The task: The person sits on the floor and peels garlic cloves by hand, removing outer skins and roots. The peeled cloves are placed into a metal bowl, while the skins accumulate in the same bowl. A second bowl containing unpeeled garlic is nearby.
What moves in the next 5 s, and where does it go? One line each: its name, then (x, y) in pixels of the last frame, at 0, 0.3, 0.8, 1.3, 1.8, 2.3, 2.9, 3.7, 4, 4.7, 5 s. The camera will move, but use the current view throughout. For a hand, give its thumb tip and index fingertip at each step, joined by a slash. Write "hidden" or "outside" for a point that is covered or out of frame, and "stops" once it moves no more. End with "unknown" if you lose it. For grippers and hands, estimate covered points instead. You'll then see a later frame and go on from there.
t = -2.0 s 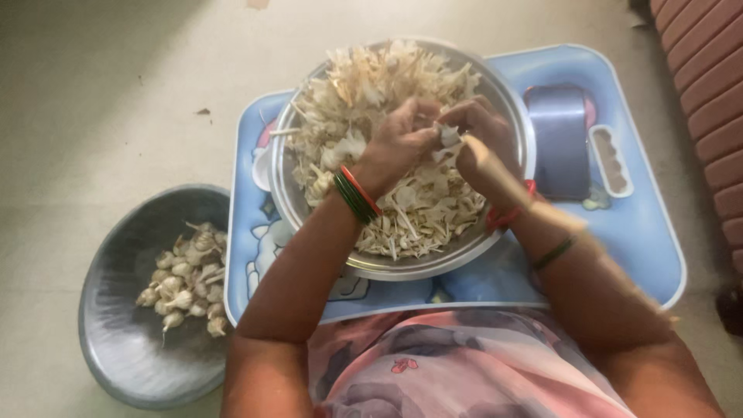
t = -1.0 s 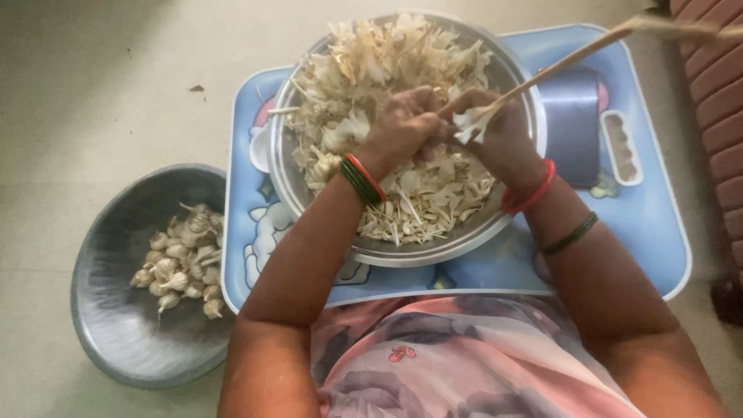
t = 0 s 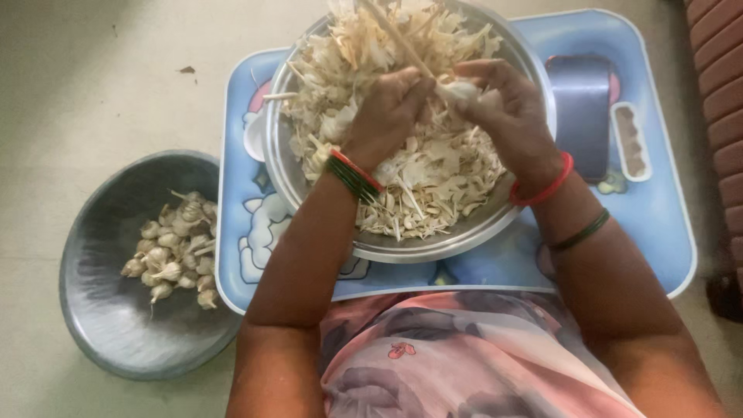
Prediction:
garlic bulb with long dry stalk: (456, 92) (483, 70) (473, 88) (461, 92) (463, 88) (447, 107) (448, 106) (450, 99) (456, 109) (463, 97) (477, 102)
left hand: (428, 79)/(432, 100) (406, 66)/(407, 63) (484, 123)/(475, 80) (440, 84)/(434, 87) (389, 64)/(401, 55) (441, 105)/(439, 100) (445, 106)/(439, 103) (449, 102)/(450, 93) (447, 104)/(445, 106) (444, 83)/(451, 87) (444, 90)/(446, 73)
right hand: (456, 102)/(456, 85) (491, 71)/(486, 58) (482, 84)/(480, 73) (461, 109)/(455, 83) (454, 105)/(455, 84) (442, 125)/(448, 98) (441, 122)/(451, 99) (444, 124)/(463, 98) (442, 122)/(460, 99) (455, 113)/(478, 89) (486, 98)/(494, 76)

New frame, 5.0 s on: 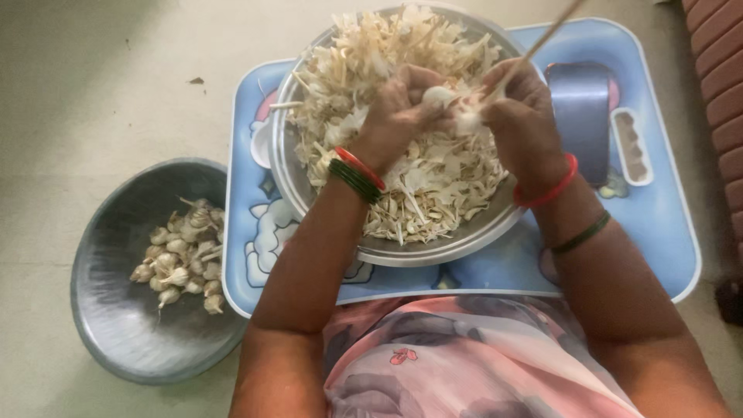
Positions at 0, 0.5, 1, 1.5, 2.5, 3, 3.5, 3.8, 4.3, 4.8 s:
garlic bulb with long dry stalk: (474, 109) (497, 113) (506, 107) (513, 103) (493, 118) (484, 124) (504, 109) (501, 111) (504, 93) (467, 99)
garlic clove: (438, 96) (450, 103) (463, 105) (469, 85) (447, 113) (452, 108) (457, 103) (454, 104) hidden hidden
left hand: (441, 98)/(443, 81) (450, 106)/(447, 94) (453, 111)/(451, 101) (415, 87)/(426, 87) (437, 109)/(440, 113) (435, 115)/(436, 115) (451, 105)/(449, 101) (444, 99)/(447, 102) (446, 90)/(447, 83) (460, 105)/(454, 99)
right hand: (482, 105)/(490, 84) (453, 114)/(459, 99) (467, 108)/(467, 108) (474, 92)/(474, 84) (450, 125)/(452, 109) (442, 126)/(449, 117) (460, 106)/(463, 95) (458, 112)/(464, 102) (495, 68)/(465, 78) (487, 85)/(456, 68)

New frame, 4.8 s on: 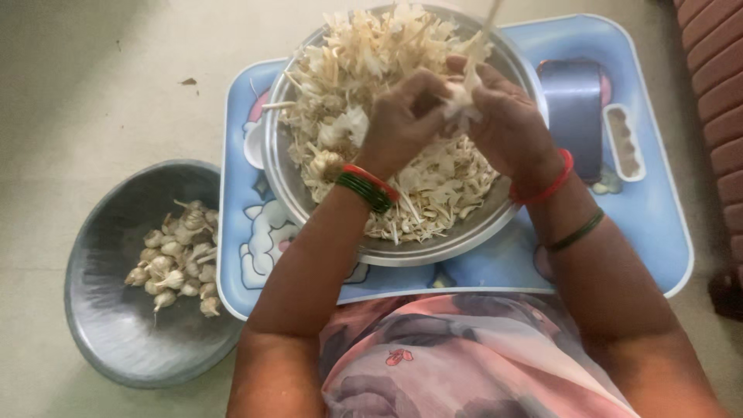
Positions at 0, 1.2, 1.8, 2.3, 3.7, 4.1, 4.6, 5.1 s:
garlic bulb with long dry stalk: (463, 98) (449, 95) (436, 103) (438, 107) (446, 101) (439, 104) (431, 95) (452, 88)
left hand: (456, 103)/(450, 97) (443, 101)/(444, 94) (437, 106)/(429, 104) (440, 103)/(434, 100) (439, 93)/(446, 83) (425, 84)/(425, 83) (435, 90)/(427, 95) (420, 80)/(431, 84)
right hand: (483, 83)/(451, 66) (443, 109)/(443, 102) (435, 114)/(448, 113) (440, 118)/(451, 116) (458, 99)/(455, 84) (439, 111)/(444, 98) (448, 105)/(446, 103) (471, 85)/(466, 85)

